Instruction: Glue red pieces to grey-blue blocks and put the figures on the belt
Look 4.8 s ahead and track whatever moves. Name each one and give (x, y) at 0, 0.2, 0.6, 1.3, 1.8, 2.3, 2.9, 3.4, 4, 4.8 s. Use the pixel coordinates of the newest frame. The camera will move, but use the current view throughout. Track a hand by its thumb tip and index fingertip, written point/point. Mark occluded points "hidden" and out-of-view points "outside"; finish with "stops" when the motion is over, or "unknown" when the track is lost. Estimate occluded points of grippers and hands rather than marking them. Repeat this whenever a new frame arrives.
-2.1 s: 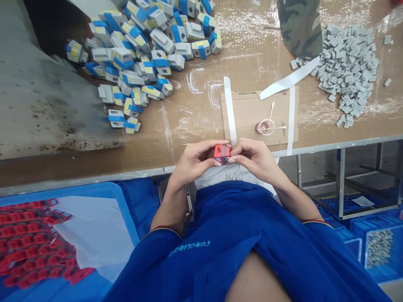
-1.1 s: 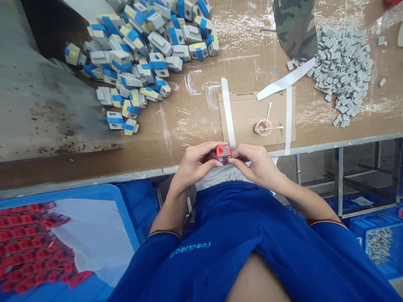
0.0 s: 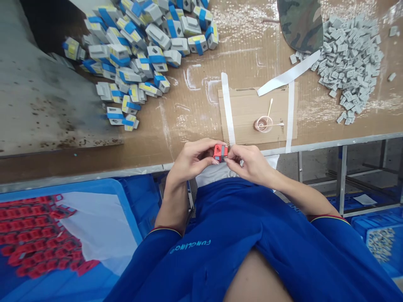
red plastic body piece with grey stripe: (220, 152) (220, 154) (219, 157) (217, 150) (245, 149) (243, 150) (242, 152) (246, 149) (245, 148) (244, 146)
left hand: (223, 163)/(226, 148) (223, 168)/(227, 148) (223, 169)/(228, 150) (223, 165)/(222, 143) (247, 161)/(251, 140) (245, 159)/(252, 140) (244, 160)/(254, 146) (248, 156)/(254, 141) (247, 157)/(252, 139) (244, 155)/(248, 134)
right hand: (226, 160)/(232, 165) (227, 162)/(232, 168) (225, 165)/(232, 170) (223, 163)/(224, 158) (269, 152)/(276, 142) (248, 159)/(246, 157) (246, 158)/(248, 166) (272, 137)/(278, 124) (275, 120)/(270, 121) (286, 115)/(279, 121)

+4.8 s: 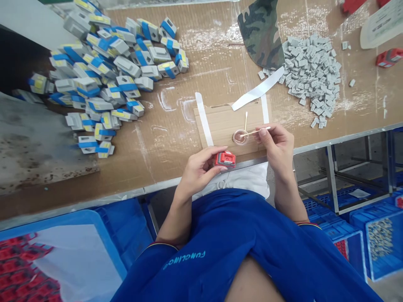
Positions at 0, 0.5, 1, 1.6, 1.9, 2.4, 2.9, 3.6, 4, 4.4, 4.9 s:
red plastic body piece with grey stripe: (225, 159) (226, 159) (226, 159) (227, 160) (227, 160) (226, 160) (226, 160) (226, 161) (225, 160) (215, 161) (154, 183)
grey block with blue and yellow markings: (135, 108) (135, 108) (135, 108) (135, 108) (135, 108) (135, 108) (135, 108) (135, 108) (135, 108) (135, 108) (158, 125)
cotton swab: (254, 132) (241, 151) (238, 154) (237, 155) (238, 156) (240, 156) (241, 159) (237, 163) (256, 148) (250, 138) (250, 138)
left hand: (226, 168)/(228, 147) (228, 169)/(229, 150) (229, 169)/(230, 150) (231, 170)/(229, 152) (232, 170)/(229, 153) (233, 171)/(228, 152) (232, 170)/(229, 152) (231, 171)/(230, 154) (229, 170)/(228, 152) (216, 170)/(220, 149) (151, 192)/(156, 165)
right hand: (259, 128)/(255, 133) (243, 151)/(239, 154) (238, 154)/(236, 157) (238, 155)/(233, 159) (238, 156)/(233, 159) (242, 157)/(236, 160) (244, 161)/(238, 164) (236, 165)/(230, 167) (256, 148)/(250, 148) (249, 143)/(256, 118) (143, 115)/(127, 105)

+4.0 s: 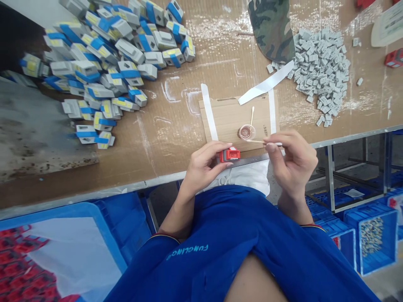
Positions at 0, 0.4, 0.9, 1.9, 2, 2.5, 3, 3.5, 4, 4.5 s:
red plastic body piece with grey stripe: (230, 155) (220, 155) (157, 176) (198, 170) (203, 169) (212, 164) (208, 159) (229, 183) (248, 235) hidden
grey block with blue and yellow markings: (139, 97) (139, 97) (163, 116) (234, 168) (238, 168) (230, 163) (219, 148) (230, 163) (252, 199) hidden
cotton swab: (263, 143) (256, 133) (256, 133) (256, 133) (256, 133) (256, 133) hidden hidden hidden hidden
left hand: (233, 165)/(233, 147) (222, 164)/(225, 143) (154, 185)/(159, 158) (196, 182)/(206, 147) (202, 184)/(210, 146) (222, 181)/(220, 151) (213, 162)/(212, 142) (234, 206)/(226, 154) (247, 242)/(243, 165) unknown
right hand: (264, 143)/(258, 142) (257, 138)/(265, 112) (145, 106)/(127, 94) (231, 177)/(223, 158) (234, 176)/(228, 156) (227, 175)/(225, 165) (216, 170)/(216, 135) (227, 180)/(224, 153) unknown

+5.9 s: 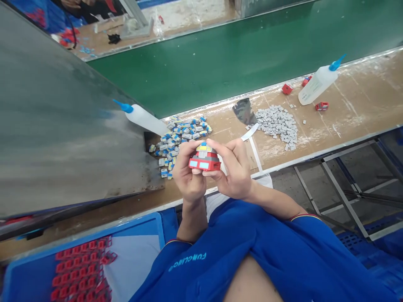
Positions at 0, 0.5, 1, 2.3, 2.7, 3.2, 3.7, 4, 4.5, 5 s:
red plastic body piece with grey stripe: (205, 163) (212, 169) (201, 169) (190, 179) (185, 180) (190, 173) (194, 170) (197, 171) (205, 177) (214, 178)
grey block with blue and yellow markings: (204, 149) (209, 153) (198, 155) (185, 165) (180, 165) (194, 160) (198, 159) (201, 161) (211, 166) (217, 167)
left hand: (199, 169)/(202, 144) (214, 179)/(206, 146) (202, 180)/(194, 148) (190, 190)/(181, 158) (186, 188)/(176, 158) (181, 178)/(196, 152) (189, 171)/(199, 151) (192, 174)/(205, 154) (200, 179)/(208, 159) (206, 181)/(216, 158)
right hand: (205, 170)/(204, 138) (221, 175)/(213, 138) (207, 179)/(196, 142) (191, 190)/(179, 155) (188, 191)/(174, 155) (179, 188)/(175, 153) (181, 184)/(181, 152) (188, 184)/(185, 156) (202, 191)/(194, 161) (216, 198)/(212, 161)

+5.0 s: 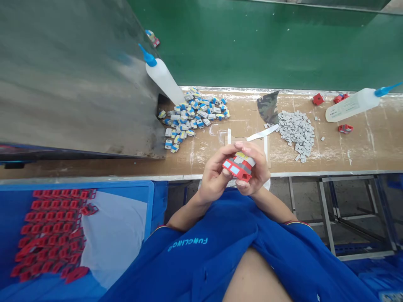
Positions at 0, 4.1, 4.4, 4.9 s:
red plastic body piece with grey stripe: (237, 169) (279, 67) stops
red plastic body piece with grey stripe: hidden hidden (83, 183) (218, 158)
right hand: (232, 190)/(240, 151) (283, 153)/(280, 151) stops

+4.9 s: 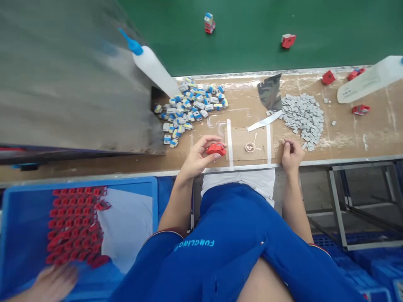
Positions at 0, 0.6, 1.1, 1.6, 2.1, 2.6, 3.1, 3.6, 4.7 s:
red plastic body piece with grey stripe: (216, 150) (224, 148) (227, 149) (235, 153) (237, 151) (240, 152) stops
left hand: (223, 156)/(223, 140) (234, 154)/(224, 145) (223, 136)/(231, 146) (236, 147)/(237, 140) (243, 161)/(239, 144) (245, 162)/(240, 147) stops
right hand: (287, 141)/(283, 140) (287, 141)/(282, 140) (275, 149)/(273, 144) (256, 149)/(252, 148) (254, 142)/(251, 143) (258, 142)/(258, 143) (255, 147)/(254, 147) (250, 149)/(248, 150) (259, 142)/(258, 144)

